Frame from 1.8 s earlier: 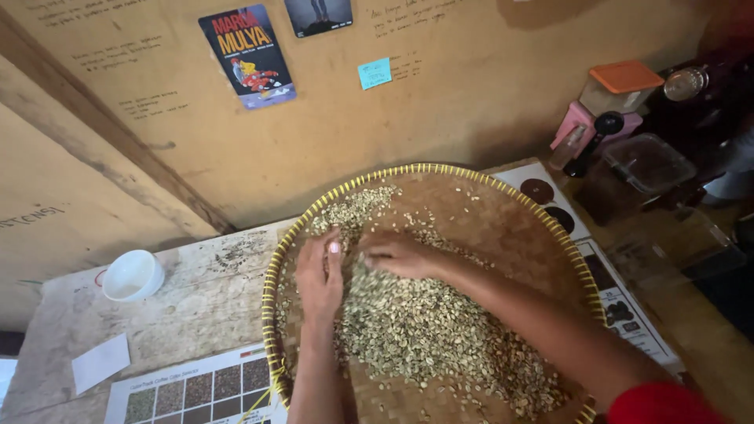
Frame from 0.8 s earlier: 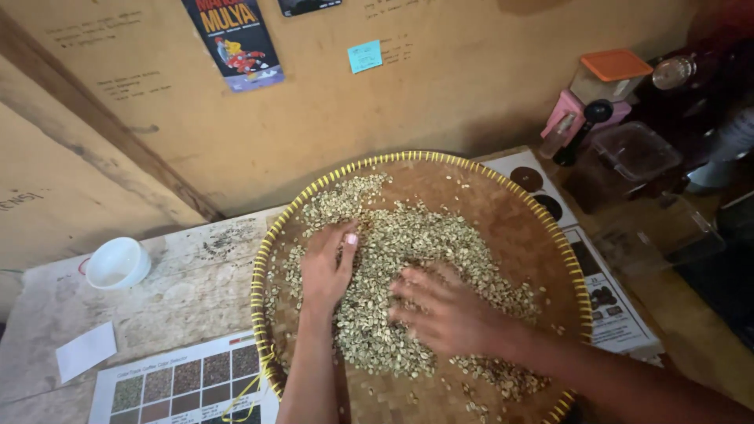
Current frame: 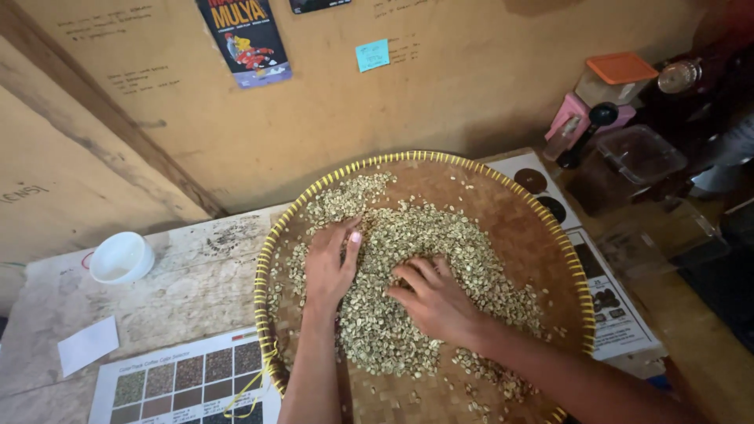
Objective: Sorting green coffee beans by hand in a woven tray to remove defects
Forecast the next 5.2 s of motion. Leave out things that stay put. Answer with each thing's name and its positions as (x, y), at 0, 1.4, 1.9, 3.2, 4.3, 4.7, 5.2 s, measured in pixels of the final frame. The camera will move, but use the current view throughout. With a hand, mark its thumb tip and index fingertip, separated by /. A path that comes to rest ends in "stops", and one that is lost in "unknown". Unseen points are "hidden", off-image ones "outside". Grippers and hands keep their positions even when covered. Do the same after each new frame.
pile of green coffee beans: (410, 280) (412, 285) (420, 290) (430, 278) stops
left hand: (355, 233)/(361, 219) (381, 243)/(379, 227) (401, 257)/(397, 234) (397, 247)/(399, 234) (376, 246)/(377, 224) stops
right hand: (397, 297)/(389, 289) (421, 291)/(413, 266) (450, 243)/(453, 220) (449, 334)/(441, 331) (456, 319)/(453, 327) (433, 348)/(417, 343) (422, 345)/(418, 339)

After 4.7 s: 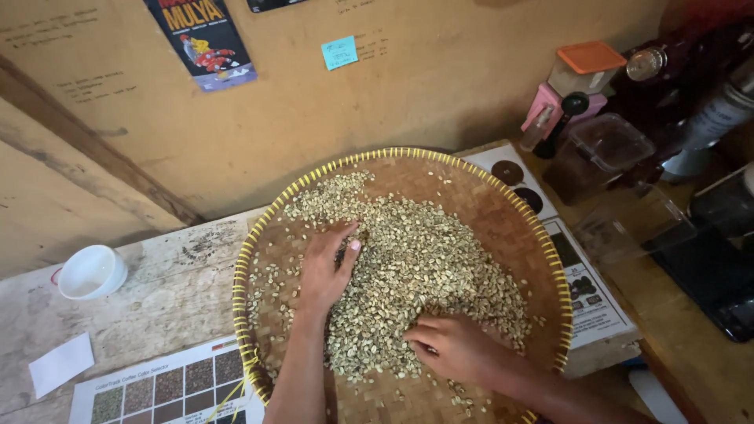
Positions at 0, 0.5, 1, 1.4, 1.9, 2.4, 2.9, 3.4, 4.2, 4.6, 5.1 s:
left hand: (356, 244)/(357, 222) (356, 244)/(357, 223) (356, 243)/(358, 220) (356, 241)/(355, 219) (353, 243)/(355, 219) (353, 241)/(355, 216) (353, 243)/(355, 219) (352, 242)/(355, 219) (352, 241)/(354, 224) (355, 242)/(356, 222) (341, 233)/(343, 215)
right hand: (418, 344)/(402, 340) (407, 341)/(403, 336) (409, 344)/(411, 347) (429, 325)/(425, 331) (430, 327)/(407, 304) (411, 367)/(397, 363) (426, 361)/(395, 365) (430, 364)/(399, 360) (478, 343)/(471, 347) (629, 203)/(620, 217) (453, 295)/(458, 253)

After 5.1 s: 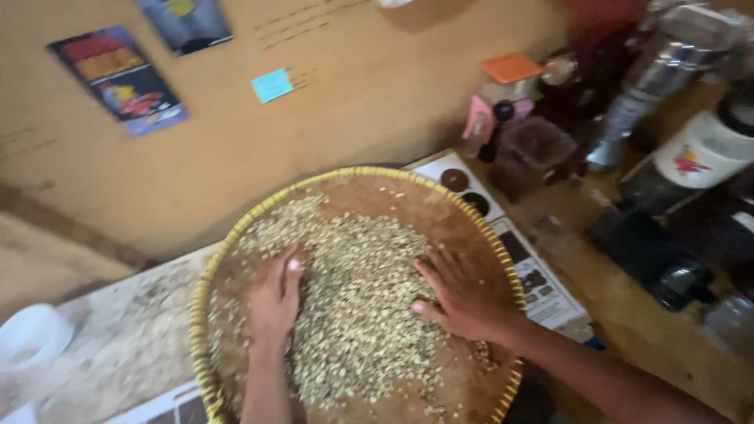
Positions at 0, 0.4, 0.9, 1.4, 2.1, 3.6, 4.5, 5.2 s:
left hand: (295, 262)/(296, 243) (318, 267)/(301, 247) (272, 265)/(280, 256) (260, 265)/(264, 253) (333, 275)/(338, 253) (274, 264)/(277, 251) stops
right hand: (414, 307)/(414, 265) (362, 272)/(363, 262) (316, 225)/(312, 214) (277, 311)/(289, 312) (391, 343)/(338, 344) (335, 305)/(345, 308) (336, 297)/(331, 292) (339, 286)/(338, 285)

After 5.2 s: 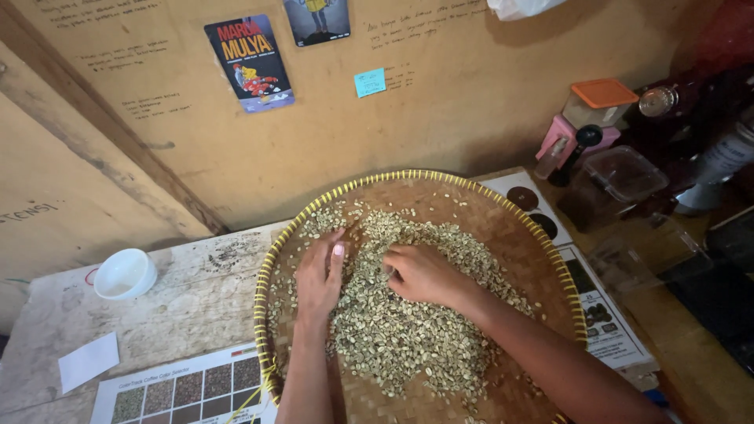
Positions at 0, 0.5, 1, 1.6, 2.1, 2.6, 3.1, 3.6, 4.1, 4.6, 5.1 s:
right hand: (395, 281)/(393, 280) (381, 277)/(381, 278) (385, 286)/(386, 280) (374, 344)/(369, 339) (379, 337)/(362, 335) (397, 350)/(381, 354) (381, 382)/(382, 375) (377, 372)/(375, 364) (378, 373)/(372, 366) (485, 261)/(483, 261) (646, 239)/(639, 233)

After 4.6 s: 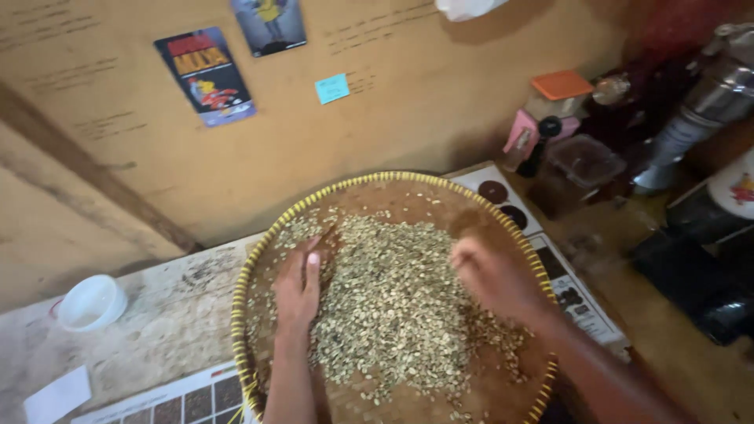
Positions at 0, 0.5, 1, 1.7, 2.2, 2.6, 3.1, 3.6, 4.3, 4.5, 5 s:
left hand: (312, 254)/(317, 238) (313, 259)/(318, 240) (312, 258)/(317, 240) (312, 258)/(318, 240) (355, 266)/(343, 247) (355, 262)/(360, 250) stops
right hand: (458, 257)/(456, 256) (609, 222)/(602, 217) (401, 346)/(400, 293) (394, 333)/(363, 317) (402, 280)/(401, 253) (397, 287)/(395, 287) (413, 253)/(403, 247) (406, 270)/(404, 271) stops

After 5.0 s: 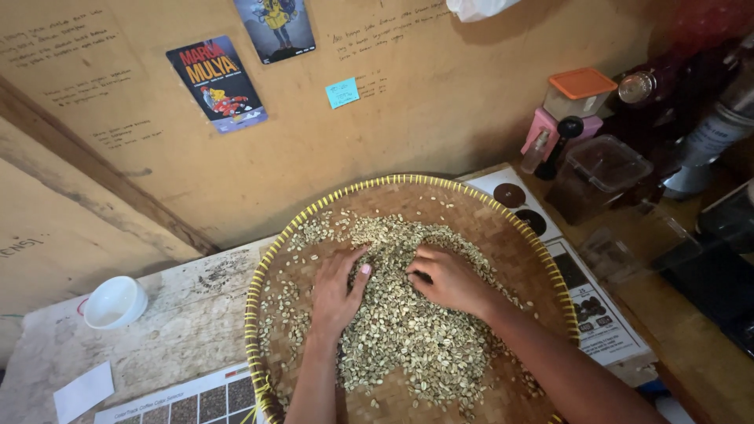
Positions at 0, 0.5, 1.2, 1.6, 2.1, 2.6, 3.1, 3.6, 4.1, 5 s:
pile of green coffee beans: (409, 306) (409, 306) (409, 306) (406, 305) (410, 301) (414, 310) (406, 308) (402, 320) (407, 308) (407, 308)
left hand: (367, 267)/(368, 250) (367, 266)/(369, 246) (365, 269)/(363, 249) (356, 265)/(354, 247) (338, 263)/(340, 244) (381, 286)/(377, 262) (338, 263)/(343, 252) (323, 261)/(329, 248) stops
right hand: (415, 278)/(417, 278) (472, 245)/(478, 260) (510, 263)/(503, 244) (418, 319)/(407, 286) (375, 373)/(355, 349) (446, 282)/(438, 273) (401, 310)/(385, 291) (373, 240)/(360, 228) (379, 339)/(372, 342) (367, 338)/(367, 329)

